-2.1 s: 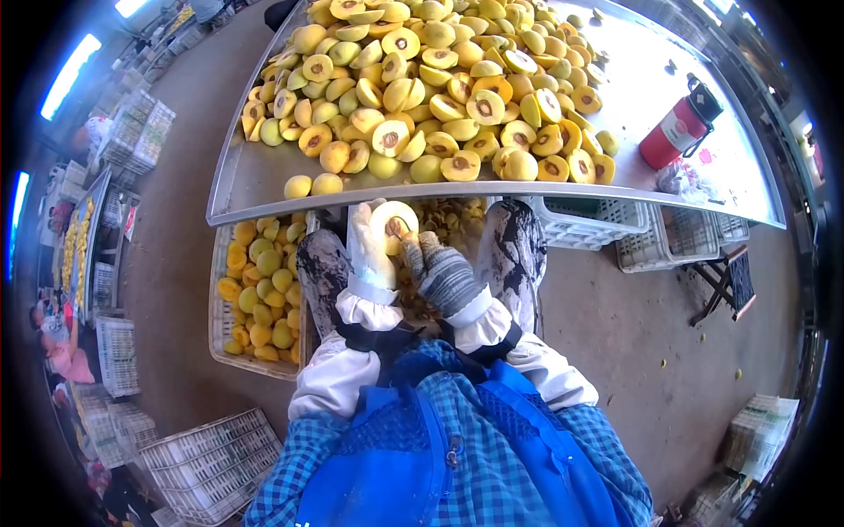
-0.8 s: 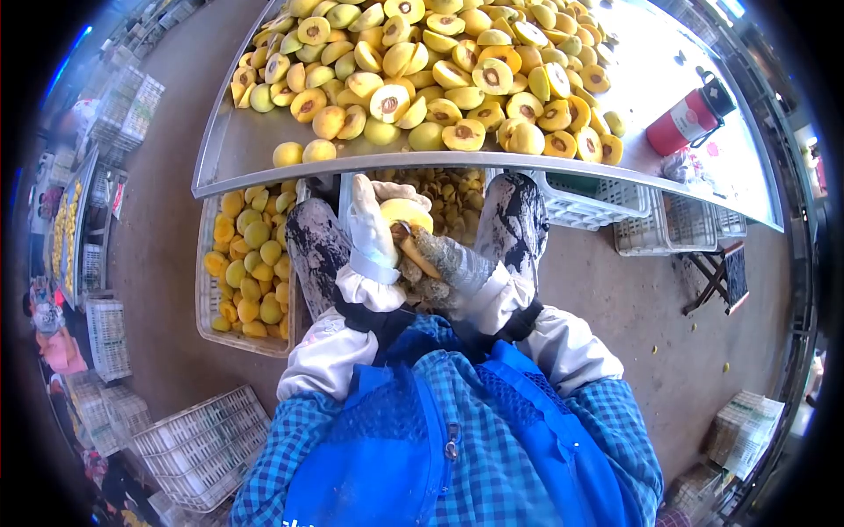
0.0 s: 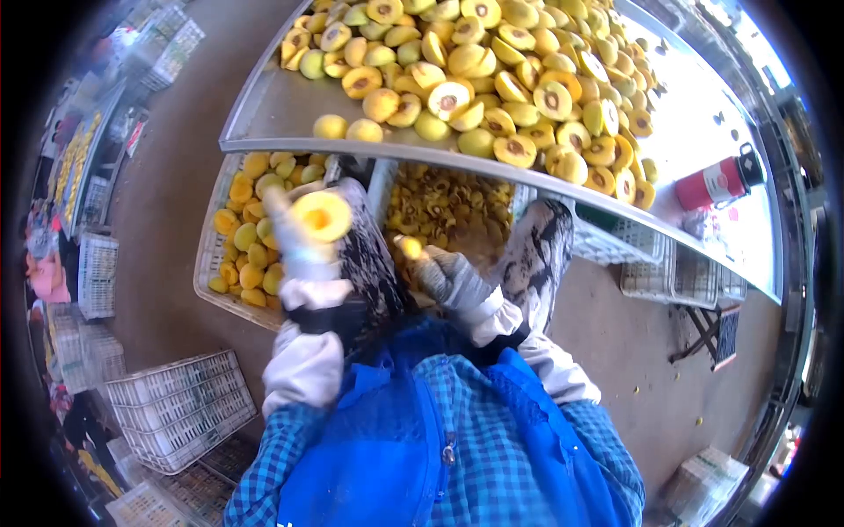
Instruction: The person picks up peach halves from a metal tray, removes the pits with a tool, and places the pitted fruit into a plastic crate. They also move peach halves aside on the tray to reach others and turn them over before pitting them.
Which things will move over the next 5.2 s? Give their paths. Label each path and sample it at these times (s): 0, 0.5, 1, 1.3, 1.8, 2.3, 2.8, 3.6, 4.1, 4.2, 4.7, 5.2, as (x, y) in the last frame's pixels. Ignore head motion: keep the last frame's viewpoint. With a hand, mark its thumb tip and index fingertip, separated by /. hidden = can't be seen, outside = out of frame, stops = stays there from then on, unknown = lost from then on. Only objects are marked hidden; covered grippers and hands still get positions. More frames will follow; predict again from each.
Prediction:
wooden-handled pitting tool: (414, 252) (429, 236) (433, 225) (428, 219) (430, 226) (442, 251) (437, 257) (432, 261) (439, 235) (440, 229) (427, 183) (421, 200)
yellow peach half: (330, 128) (335, 124) (318, 150) (401, 196) (423, 211) (436, 236) (427, 239) hidden hidden hidden hidden hidden
orange-yellow peach half: (361, 82) (361, 82) (361, 82) (361, 82) (361, 82) (361, 82) (361, 82) (361, 82) (367, 80) (367, 84) (381, 155) (409, 185)
left hand: (267, 194)/(313, 187) (335, 135)/(340, 107) (285, 125)/(330, 124) (372, 165)/(411, 167) (400, 184)/(426, 187) (429, 194)/(450, 223) (410, 205)/(437, 212) (252, 184)/(255, 191) (366, 83)/(350, 73) (363, 85)/(348, 72) (345, 133)/(389, 131) (371, 171)/(400, 168)
right hand: (417, 261)/(417, 275) (429, 252)/(425, 248) (436, 229)/(427, 253) (437, 237)/(440, 234) (432, 241)/(433, 229) (438, 253)/(430, 256) (437, 257)/(427, 274) (414, 285)/(414, 273) (434, 243)/(433, 255) (439, 238)/(436, 247) (432, 195)/(439, 199) (427, 232)/(422, 201)

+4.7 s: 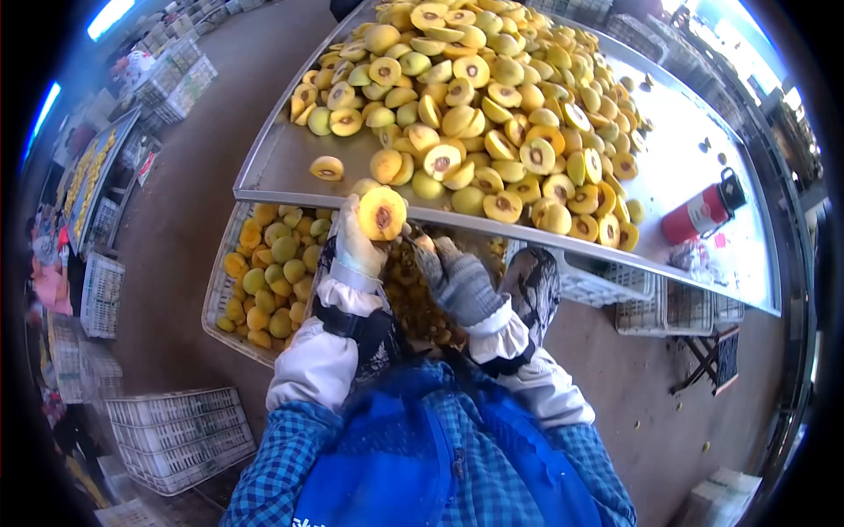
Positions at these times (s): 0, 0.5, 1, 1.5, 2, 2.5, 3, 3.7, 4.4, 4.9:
wooden-handled pitting tool: (421, 241) (417, 256) (426, 277) (430, 308) (430, 290) (403, 248) (412, 262) (419, 295) (410, 287) (429, 295)
orange-yellow peach half: (381, 213) (407, 241) (417, 257) (382, 258) hidden hidden hidden hidden hidden hidden
yellow peach half: (327, 169) (327, 169) (327, 169) (327, 169) (324, 151) (353, 209) (406, 252) (411, 279) hidden hidden
left hand: (350, 194)/(389, 193) (372, 228)/(398, 226) (395, 231)/(422, 239) (353, 228)/(393, 234) (330, 160)/(319, 134) (325, 184)/(368, 187) (366, 223)/(402, 226) (389, 236)/(415, 250) (266, 242)/(268, 238) (391, 180)/(385, 137)
right hand: (425, 252)/(432, 255) (423, 284)/(418, 256) (425, 288)/(421, 293) (443, 297)/(423, 306) (427, 291)/(426, 298) (403, 262)/(407, 260) (415, 290)/(411, 262) (425, 293)/(415, 313) (406, 288)/(399, 299) (427, 296)/(426, 294)

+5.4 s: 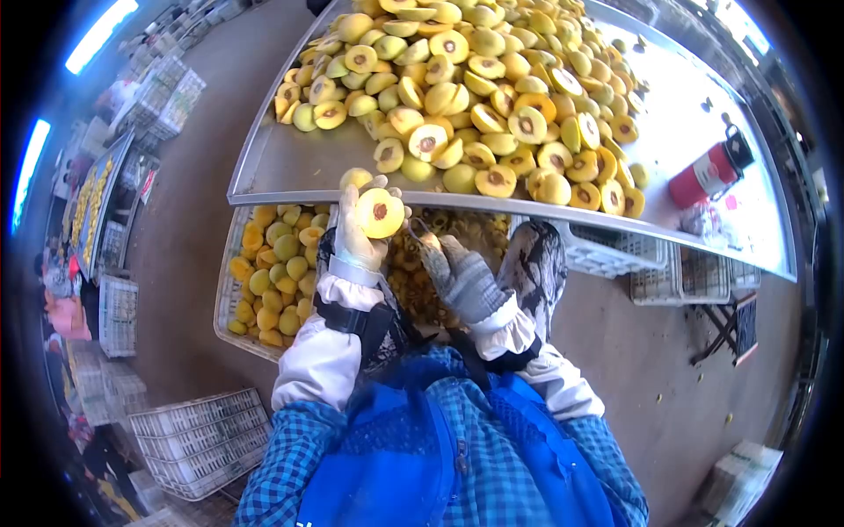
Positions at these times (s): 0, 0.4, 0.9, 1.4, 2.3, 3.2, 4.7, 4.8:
wooden-handled pitting tool: (427, 240) (420, 251) (421, 263) (423, 261) (438, 266) (435, 277) (429, 243) (417, 240)
yellow peach half: (378, 212) (408, 242) (410, 253) (411, 250) (426, 257) (420, 266) (405, 253) (382, 250)
left hand: (348, 186)/(384, 180) (379, 221)/(404, 213) (383, 230)/(405, 224) (395, 227)/(411, 225) (426, 229)/(442, 230) (408, 240)/(443, 241) (398, 234)/(401, 231) (411, 240)/(406, 235)
right hand: (429, 254)/(431, 250) (425, 280)/(421, 255) (422, 285)/(416, 259) (417, 276)/(420, 272) (437, 270)/(427, 291) (441, 277)/(433, 306) (415, 256)/(420, 245) (417, 253)/(419, 247)

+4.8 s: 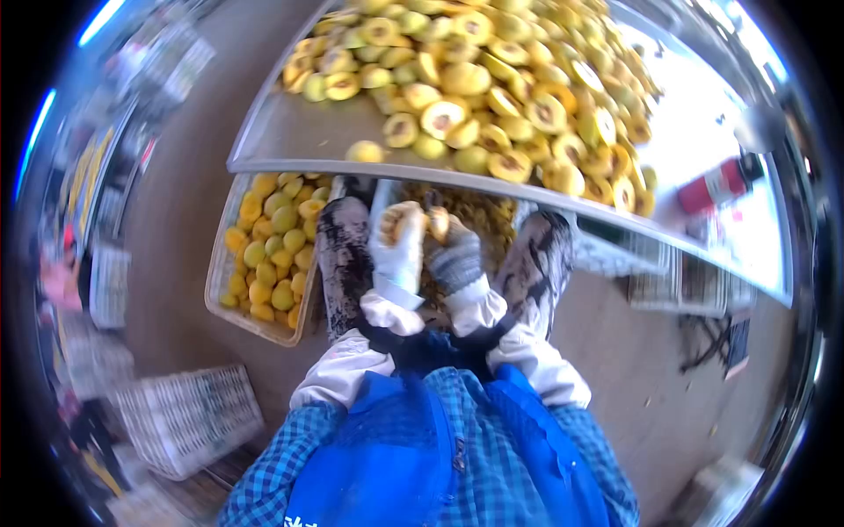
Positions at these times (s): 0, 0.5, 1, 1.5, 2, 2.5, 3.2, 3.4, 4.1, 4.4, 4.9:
wooden-handled pitting tool: (438, 221) (428, 239) (407, 255) (410, 254) (424, 260) (430, 249) (408, 252) (407, 247) (402, 251) (409, 255) (441, 248)
yellow peach half: (400, 227) (285, 210) hidden hidden hidden hidden hidden hidden hidden hidden hidden
left hand: (432, 220)/(429, 214) (269, 200)/(282, 197) (314, 188)/(303, 173) (252, 306)/(243, 311) (255, 318)/(264, 319) (246, 337)/(256, 340) (239, 339)/(247, 343) (233, 336)/(244, 344) (283, 267)/(276, 248) (264, 320)/(249, 309) (341, 92)/(321, 78)
right hand: (436, 235)/(439, 229) (413, 251)/(415, 250) (399, 265)/(399, 259) (397, 266)/(402, 264) (406, 273)/(413, 271) (421, 258)/(414, 255) (396, 258)/(395, 258) (395, 259)/(396, 257) (388, 263)/(395, 260) (395, 268)/(402, 264) (427, 258)/(434, 253)

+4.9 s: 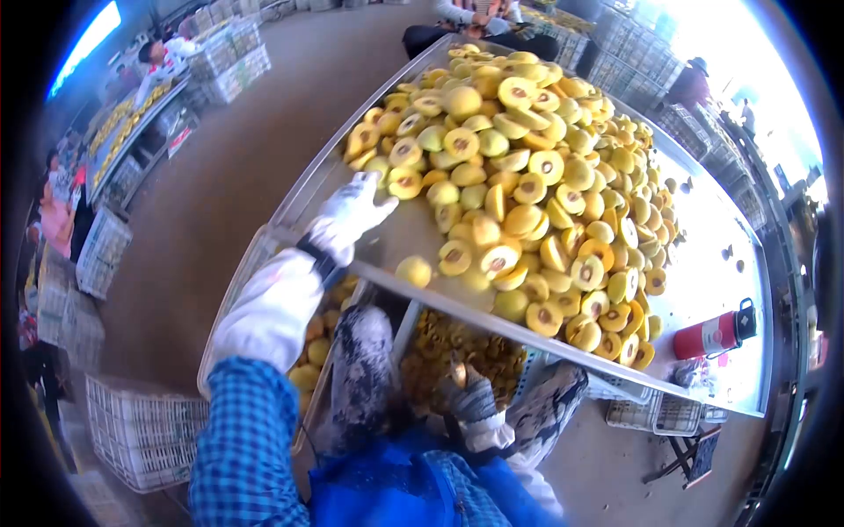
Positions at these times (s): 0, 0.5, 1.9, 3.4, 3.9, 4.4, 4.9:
wooden-handled pitting tool: (458, 373) (464, 377) (470, 376) (492, 368) (465, 353) (464, 363) (467, 366)
yellow peach half: (405, 183) (423, 216) (465, 367) hidden hidden hidden hidden
yellow peach half: (414, 271) (414, 271) (414, 271) (414, 267) (449, 332) (453, 349) (455, 351)
left hand: (390, 201)/(370, 176) (437, 215)/(417, 184) (466, 343)/(480, 347) (397, 247)/(433, 258) (435, 313)/(463, 319) (451, 335)/(468, 338) (456, 337)/(470, 339)
right hand: (444, 381)/(450, 376) (453, 386)/(461, 373) (467, 395)/(451, 387) (486, 383)/(485, 366) (467, 377)/(468, 355) (460, 385)/(463, 367) (461, 387)/(462, 367)

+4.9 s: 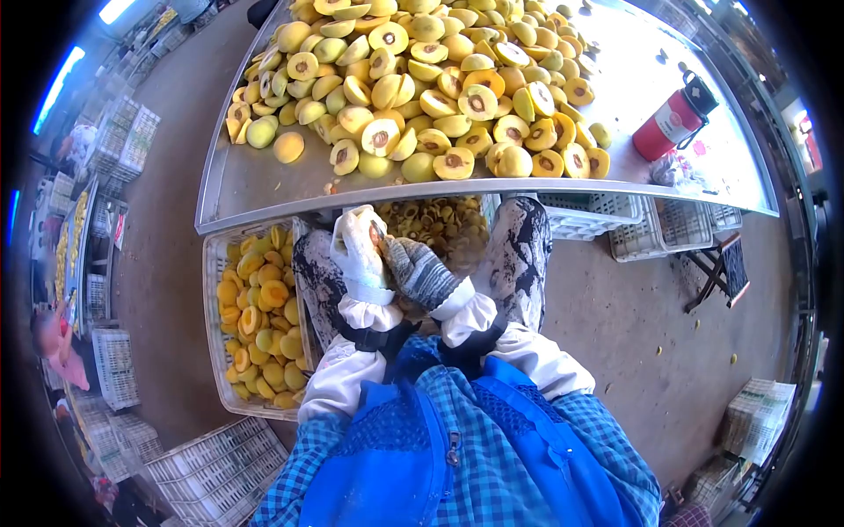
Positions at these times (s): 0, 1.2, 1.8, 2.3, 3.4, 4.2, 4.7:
wooden-handled pitting tool: (382, 240) (401, 280) (350, 262) (360, 278) (392, 262) (402, 268) (412, 257)
yellow peach half: (373, 235) (380, 237) (278, 260) (358, 258) (368, 232) hidden hidden
left hand: (346, 214)/(367, 212) (352, 210)/(389, 216) (248, 246)/(277, 231) (330, 239)/(363, 234) (339, 213)/(362, 206) (218, 224)/(187, 219) (287, 143)/(278, 142)
right hand: (389, 263)/(378, 243) (395, 253)/(388, 288) (357, 278)/(353, 274) (372, 317)/(353, 295) (400, 272)/(416, 265) (402, 270)/(416, 267) (409, 260)/(412, 256)

